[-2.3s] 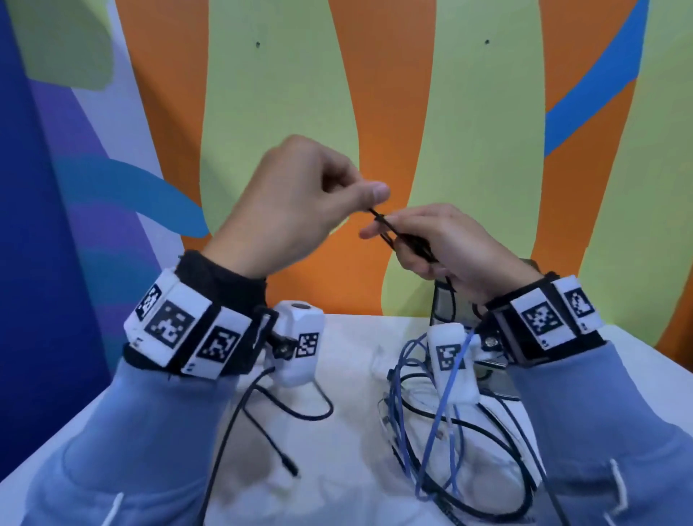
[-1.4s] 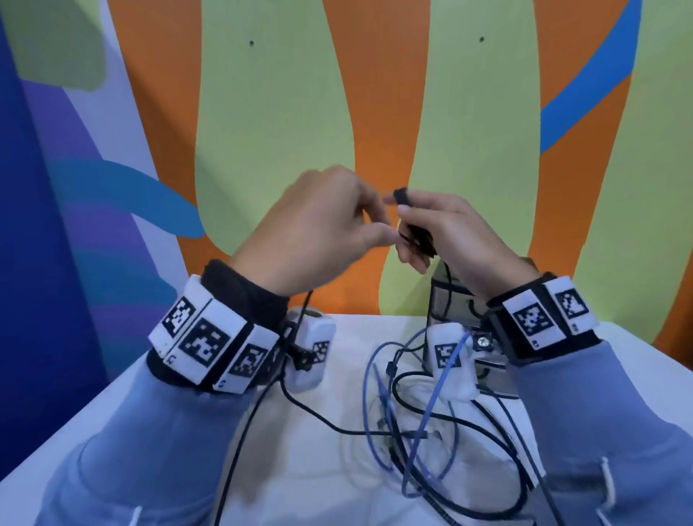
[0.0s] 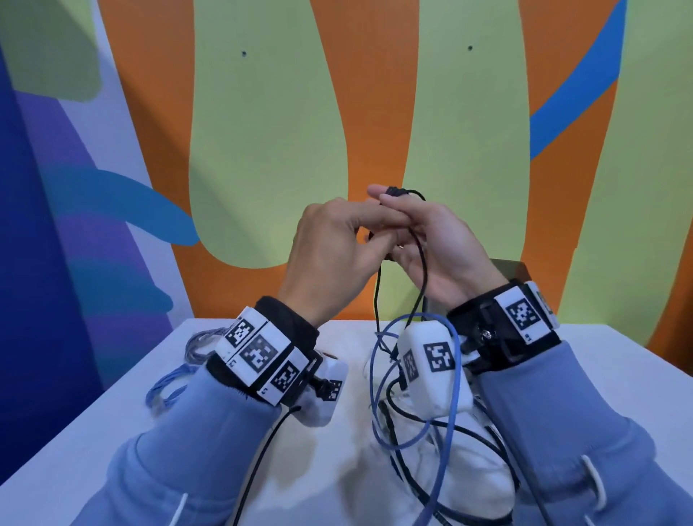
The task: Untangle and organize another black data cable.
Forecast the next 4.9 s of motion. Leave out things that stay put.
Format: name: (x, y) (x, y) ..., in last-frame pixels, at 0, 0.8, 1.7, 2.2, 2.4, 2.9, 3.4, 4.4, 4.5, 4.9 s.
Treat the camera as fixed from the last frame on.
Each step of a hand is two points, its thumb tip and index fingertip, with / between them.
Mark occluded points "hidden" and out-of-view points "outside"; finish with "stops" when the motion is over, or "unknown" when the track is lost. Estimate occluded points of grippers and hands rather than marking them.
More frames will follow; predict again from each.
thin black USB cable: (401, 222) (379, 238) (356, 262) (338, 304) (341, 327) (352, 354) (353, 333) (364, 338) (365, 339) (387, 326)
left hand: (394, 229)/(409, 220) (376, 242)/(377, 210) (343, 190)/(344, 180) (342, 254)/(340, 275) (339, 264)/(334, 275) (324, 294)/(347, 283) (346, 308)/(350, 305) (353, 331)/(360, 285) (355, 330)/(366, 293) (366, 328)/(360, 319)
right hand: (386, 202)/(370, 194) (369, 211)/(358, 215) (374, 231)/(375, 238) (335, 277)/(348, 300) (350, 282)/(339, 301) (358, 312)/(356, 334) (371, 296)/(376, 322) (375, 299)/(379, 327) (374, 290)/(385, 325) (399, 286)/(420, 316)

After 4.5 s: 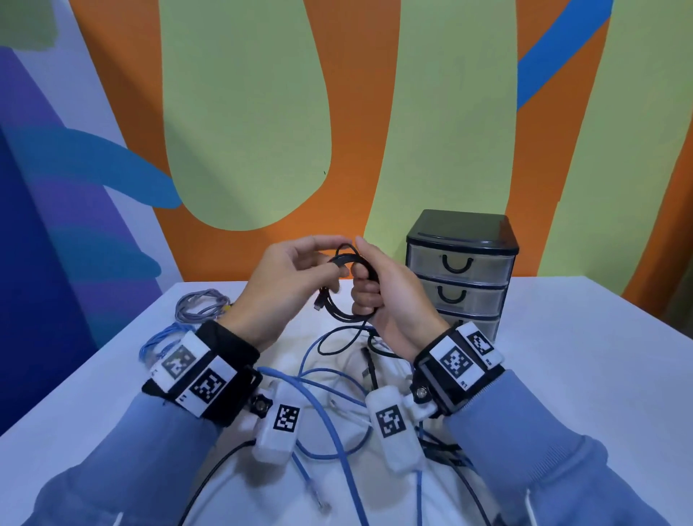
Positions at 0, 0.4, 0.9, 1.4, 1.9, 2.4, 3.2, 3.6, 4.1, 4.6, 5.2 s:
thin black USB cable: (348, 287) (369, 276) (361, 268) (354, 282) (348, 288) (352, 291) (391, 255) (402, 256) (352, 280) (370, 281) (376, 286)
left hand: (338, 279)/(348, 244) (348, 278)/(343, 269) (327, 253)/(337, 271) (339, 262)/(350, 249) (331, 254)/(346, 255) (334, 245)/(336, 220) (336, 251)/(331, 252) (307, 245)/(326, 240) (326, 261)/(352, 233) (296, 238)/(305, 252) (334, 274)/(338, 270)
right hand: (356, 241)/(366, 273) (380, 236)/(401, 265) (377, 228)/(373, 255) (370, 263)/(360, 268) (351, 250)/(341, 268) (336, 259)/(342, 282) (398, 215)/(404, 241) (411, 218)/(421, 253) (353, 253)/(347, 259) (374, 243)/(376, 273) (384, 250)/(383, 271)

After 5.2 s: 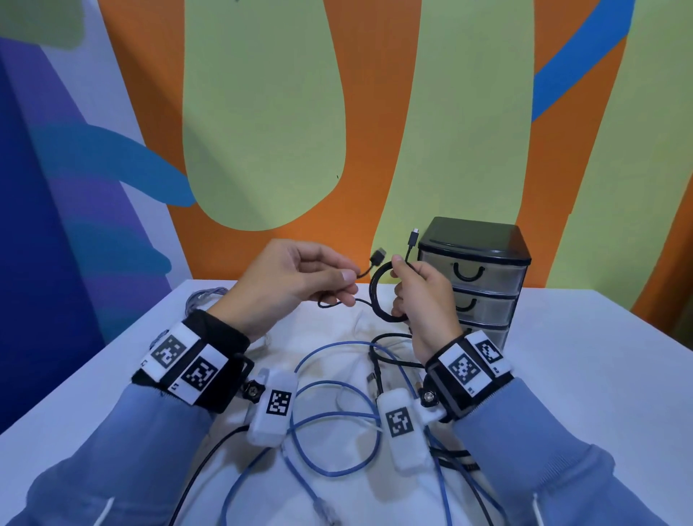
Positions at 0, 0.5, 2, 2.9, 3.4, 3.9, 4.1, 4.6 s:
thin black USB cable: (388, 291) (365, 289) (363, 311) (354, 328) (350, 330) (358, 304) (353, 291) (348, 293)
left hand: (347, 278)/(351, 274) (354, 294)/(338, 279) (272, 220)/(276, 212) (344, 247)/(352, 255) (338, 222)/(348, 238) (357, 270)/(366, 273) (341, 253)/(343, 271) (341, 251)/(341, 273)
right hand: (396, 255)/(394, 277) (365, 255)/(362, 274) (352, 284)/(363, 282) (327, 335)/(336, 323) (337, 287)/(332, 306) (364, 260)/(355, 265) (369, 255)/(353, 250) (352, 285)/(355, 269)

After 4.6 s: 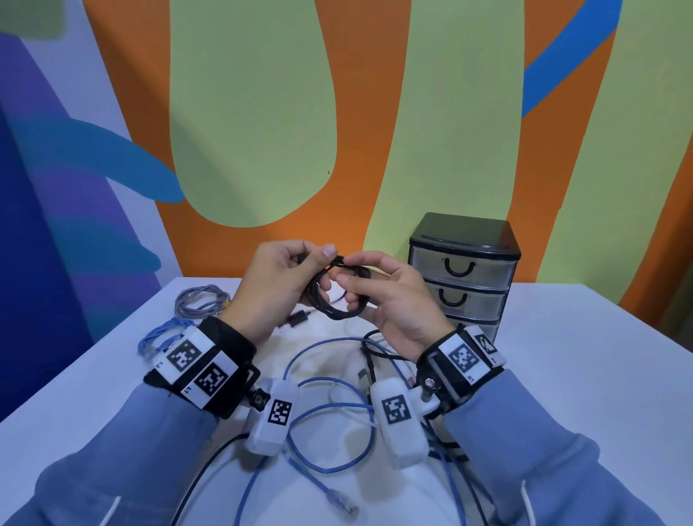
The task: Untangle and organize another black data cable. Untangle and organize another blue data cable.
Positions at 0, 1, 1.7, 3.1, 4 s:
thin black USB cable: (339, 290) (320, 274) (331, 275) (291, 255) (307, 299)
blue network cable: (330, 414) (330, 414) (330, 414) (330, 414) (336, 388)
left hand: (332, 247)/(332, 269) (319, 241)/(319, 247) (320, 252)/(315, 261) (277, 242)/(276, 235) (312, 270)/(301, 277)
right hand: (343, 282)/(346, 265) (340, 274)/(356, 308) (350, 271)/(355, 278) (327, 308)/(339, 307) (367, 319)/(363, 313)

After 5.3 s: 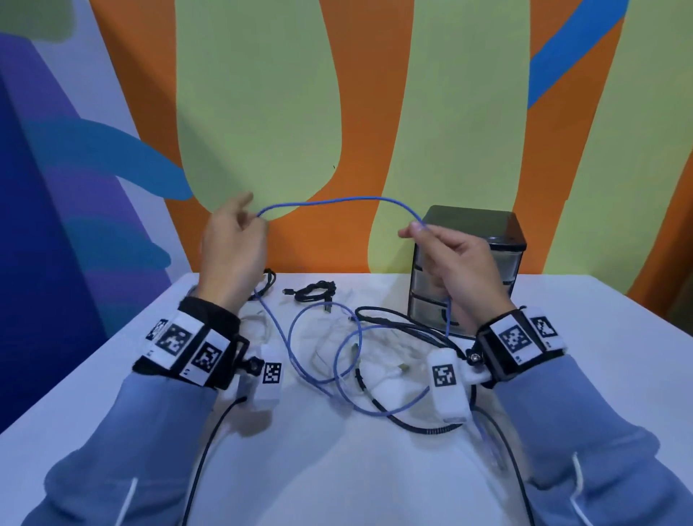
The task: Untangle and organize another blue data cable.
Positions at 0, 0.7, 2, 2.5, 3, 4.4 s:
blue network cable: (341, 200) (318, 176) (367, 165) (424, 265) (364, 251) (408, 278)
left hand: (260, 223)/(263, 199) (185, 150)/(201, 173) (271, 245)/(277, 261) (396, 348)/(401, 360) (304, 186)/(309, 221) (403, 326)/(403, 321)
right hand: (417, 226)/(401, 237) (412, 255)/(402, 257) (464, 196)/(441, 194) (448, 201)/(418, 197) (372, 236)/(347, 267) (413, 207)/(392, 190)

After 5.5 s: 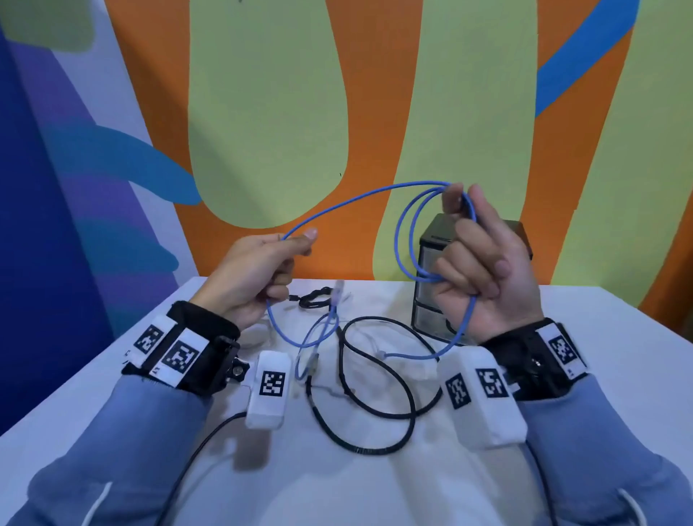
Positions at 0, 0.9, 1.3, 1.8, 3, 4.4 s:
blue network cable: (428, 230) (381, 280) (407, 255) (462, 217) (419, 248) (373, 285)
left hand: (314, 233)/(301, 249) (363, 287)/(369, 277) (299, 229)/(291, 232) (306, 275)/(302, 279) (398, 295)/(373, 309) (373, 290)/(366, 282)
right hand: (457, 195)/(437, 196) (378, 250)/(355, 266) (433, 216)/(446, 243) (493, 191)/(460, 173) (410, 221)/(392, 213) (375, 232)/(397, 288)

